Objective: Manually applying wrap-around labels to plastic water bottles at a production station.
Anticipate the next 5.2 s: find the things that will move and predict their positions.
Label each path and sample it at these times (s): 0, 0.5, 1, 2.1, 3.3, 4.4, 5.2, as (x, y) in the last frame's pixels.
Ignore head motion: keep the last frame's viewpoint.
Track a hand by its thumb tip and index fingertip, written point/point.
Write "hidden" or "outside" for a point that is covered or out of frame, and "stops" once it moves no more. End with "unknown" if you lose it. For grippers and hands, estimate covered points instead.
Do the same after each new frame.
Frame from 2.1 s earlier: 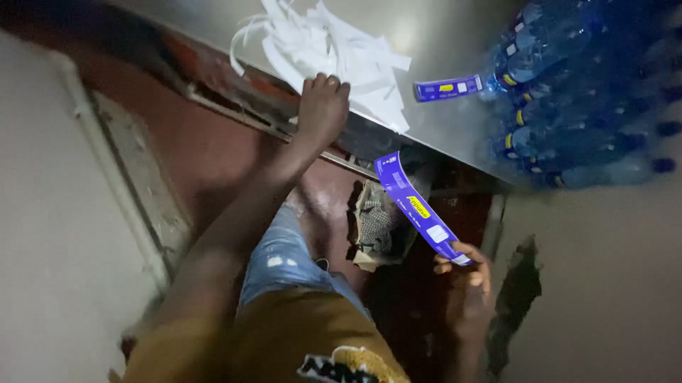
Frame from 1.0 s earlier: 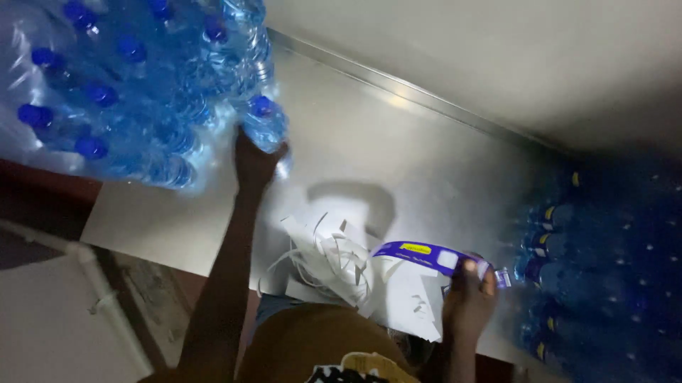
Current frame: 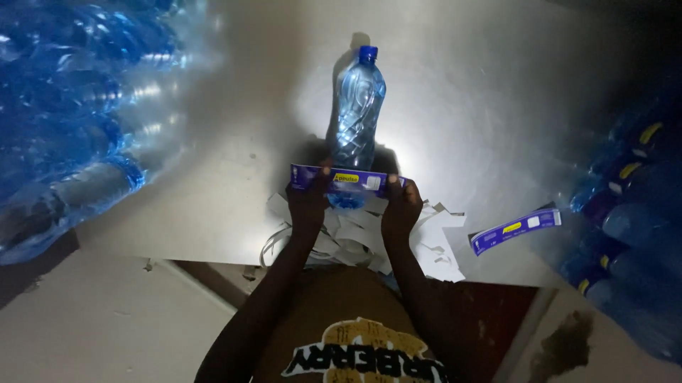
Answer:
clear blue water bottle with blue cap: (356, 126) (356, 126) (356, 126) (341, 129) (467, 202) hidden hidden
purple wrap-around label: (350, 180) (349, 179) (346, 177) (326, 176) (423, 235) hidden hidden
purple wrap-around label: hidden hidden hidden hidden hidden (508, 233) (488, 264)
left hand: (338, 164)/(333, 172) (338, 155)/(325, 164) (334, 156)/(324, 167) (319, 156)/(312, 160) (422, 191)/(422, 188) (341, 175)/(342, 173) (363, 218)/(367, 209)
right hand: (395, 176)/(391, 186) (392, 166)/(388, 179) (387, 165)/(384, 174) (316, 105)/(341, 99) (504, 209)/(481, 170) (562, 208)/(564, 209) (506, 246)/(506, 232)

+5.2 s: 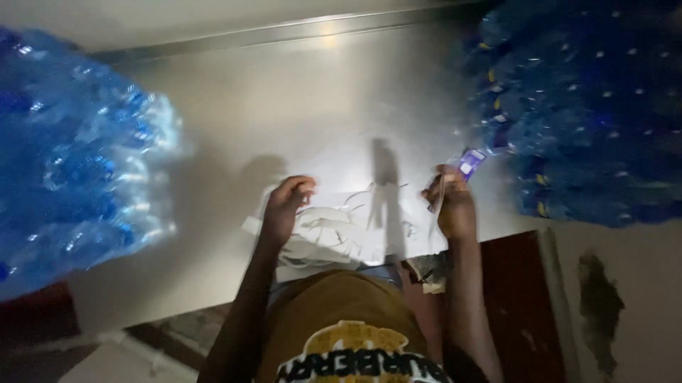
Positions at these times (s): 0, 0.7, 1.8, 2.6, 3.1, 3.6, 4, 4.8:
clear blue water bottle with blue cap: hidden (53, 254) (53, 254) (53, 254) (53, 254) (53, 254) (145, 215) (266, 153)
purple wrap-around label: (439, 202) (339, 224) (201, 176) (303, 216) (523, 135) (367, 146) (355, 151) (262, 196)
white backing paper strip: hidden (351, 224) (338, 185) stops
left hand: (308, 183)/(313, 181) (342, 213)/(339, 216) (203, 172)/(194, 160) (307, 197)/(302, 186) (299, 197)/(295, 201) (114, 237)/(66, 261) (188, 209)/(166, 207) (262, 192)/(257, 193)
right hand: (442, 179)/(436, 169) (347, 198)/(340, 198) (346, 215)/(370, 192) (311, 203)/(309, 199) (502, 160)/(508, 152) (425, 207)/(421, 189) (383, 180)/(395, 164) (296, 185)/(299, 187)

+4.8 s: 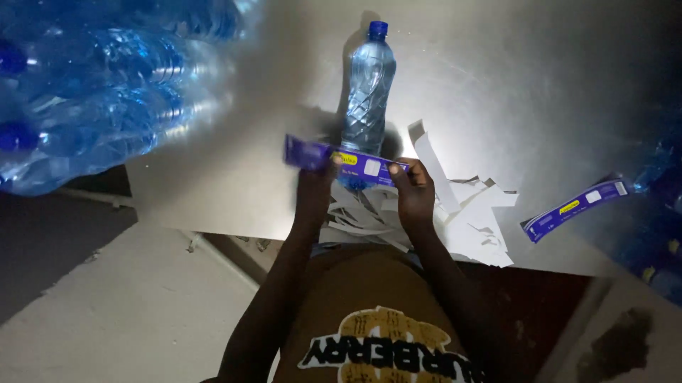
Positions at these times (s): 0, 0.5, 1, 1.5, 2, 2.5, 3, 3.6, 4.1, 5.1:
clear blue water bottle with blue cap: (367, 104) (367, 104) (367, 104) (367, 104) (344, 106) (352, 104) (433, 146) (580, 176) outside hidden
purple wrap-around label: (347, 163) (353, 161) (357, 158) (354, 155) (344, 152) (338, 150) (396, 209) (518, 157) hidden hidden
left hand: (351, 161)/(342, 154) (348, 146)/(335, 146) (347, 146)/(333, 148) (346, 142)/(335, 147) (330, 147)/(335, 144) (335, 146)/(326, 146) (378, 167)/(381, 173) (364, 128)/(366, 127) (326, 155)/(330, 154) (382, 154)/(380, 146)
right hand: (392, 165)/(394, 166) (399, 151)/(400, 163) (403, 145)/(401, 154) (389, 142)/(391, 146) (366, 135)/(368, 129) (342, 88)/(347, 80) (486, 145)/(416, 91) (546, 174)/(586, 165) outside (622, 231)/(634, 228)

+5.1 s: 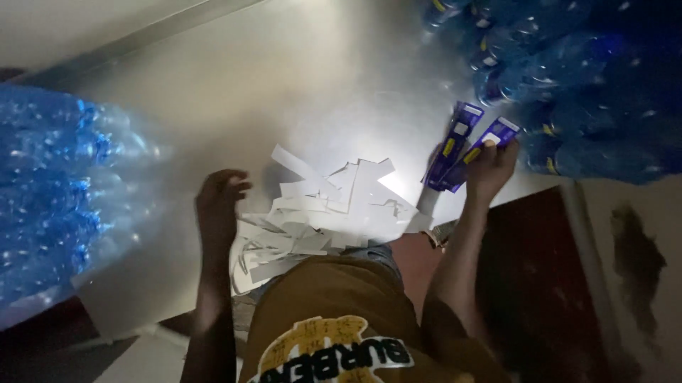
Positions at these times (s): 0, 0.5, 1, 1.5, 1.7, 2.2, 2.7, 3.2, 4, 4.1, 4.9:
clear blue water bottle with blue cap: hidden hidden hidden hidden hidden (15, 159) (15, 159) (15, 159) (183, 156) (180, 155) (200, 151)
purple wrap-around label: (480, 152) (363, 209) (312, 208) (175, 192) (43, 222) (192, 223) (259, 177) (306, 145) (229, 172) (229, 177) (220, 195)
white backing paper strip: hidden (364, 214) (324, 201) (296, 183) (311, 169) stops
left hand: (237, 176)/(238, 172) (342, 182)/(348, 170) (309, 191)/(314, 192) (117, 201)/(127, 200) (20, 223)/(12, 221) (199, 230)/(191, 210) (184, 189)/(190, 193) (118, 146)/(72, 167) (220, 162)/(197, 163) (210, 175)/(194, 172) (197, 186)/(203, 200)
right hand: (486, 138)/(495, 131) (358, 194)/(336, 185) (321, 179)/(321, 183) (318, 186)/(324, 171) (335, 212)/(346, 185) (195, 227)/(193, 219) (351, 149)/(355, 137) (347, 185)/(350, 184) (239, 154)/(243, 155) (234, 161)/(239, 162) (249, 162)/(259, 171)

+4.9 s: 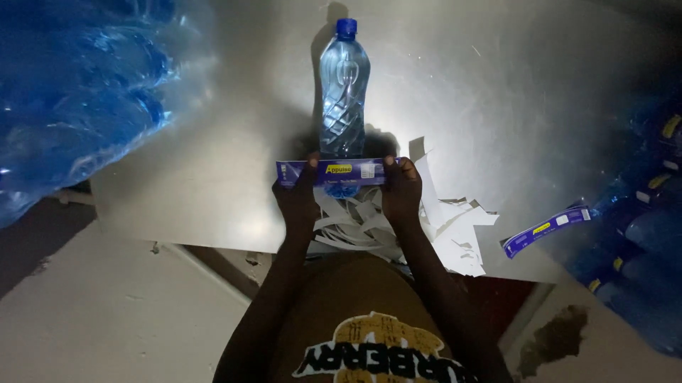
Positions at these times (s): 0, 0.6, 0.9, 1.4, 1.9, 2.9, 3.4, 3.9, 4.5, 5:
clear blue water bottle with blue cap: (343, 109) (343, 109) (343, 109) (343, 109) (319, 120) (472, 261) (498, 271) (635, 179) (674, 238) (674, 238)
purple wrap-around label: (338, 172) (334, 171) (334, 171) (332, 166) (324, 172) (404, 291) (428, 274) hidden hidden hidden
purple wrap-around label: hidden hidden hidden hidden hidden hidden hidden hidden (537, 219) (556, 235)
left hand: (323, 153)/(312, 164) (321, 147)/(299, 161) (322, 150)/(302, 162) (316, 147)/(312, 156) (305, 162)/(310, 163) (386, 255)/(399, 234) (419, 241)/(423, 233) (350, 215)/(352, 205) (356, 206)/(358, 197) (369, 217)/(374, 208)
right hand: (387, 154)/(393, 171) (384, 154)/(390, 168) (386, 156)/(393, 171) (368, 149)/(369, 153) (352, 156)/(347, 145) (519, 225)/(444, 180) (484, 260)/(477, 216) (631, 163)/(656, 179) (545, 223)/(539, 232) (541, 242)/(540, 242)

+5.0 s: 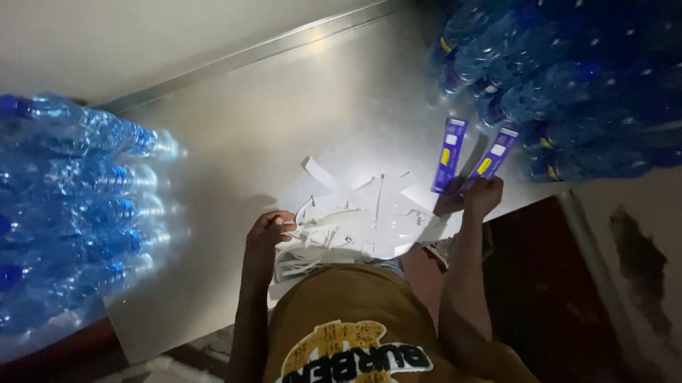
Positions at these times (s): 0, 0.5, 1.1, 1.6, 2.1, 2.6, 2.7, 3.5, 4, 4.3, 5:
clear blue water bottle with blue cap: hidden hidden (68, 261) (68, 261) (68, 261) (68, 261) (68, 261) (68, 261) (68, 261) (68, 261) (122, 245)
purple wrap-around label: (489, 162) (337, 184) (303, 199) (296, 194) (106, 210) (294, 216) (287, 217) (522, 127) (317, 217) (266, 218) (285, 196)
white backing paper strip: hidden hidden hidden hidden hidden (299, 217) (283, 217) (238, 218) hidden hidden hidden
left hand: (280, 218)/(287, 213) (331, 169)/(340, 158) (279, 198)/(283, 192) (288, 192)/(294, 191) (31, 245)/(48, 251) (271, 211)/(266, 205) (277, 218)/(271, 208) (199, 209)/(212, 206) (304, 224)/(296, 189) (239, 211)/(242, 210) (156, 227)/(125, 245)
right hand: (485, 175)/(486, 176) (357, 217)/(350, 207) (318, 198)/(316, 181) (297, 205)/(301, 169) (361, 196)/(364, 183) (291, 223)/(284, 201) (289, 214)/(286, 205) (575, 143)/(549, 151) (333, 236)/(326, 215) (307, 216)/(309, 206) (296, 178)/(299, 174)

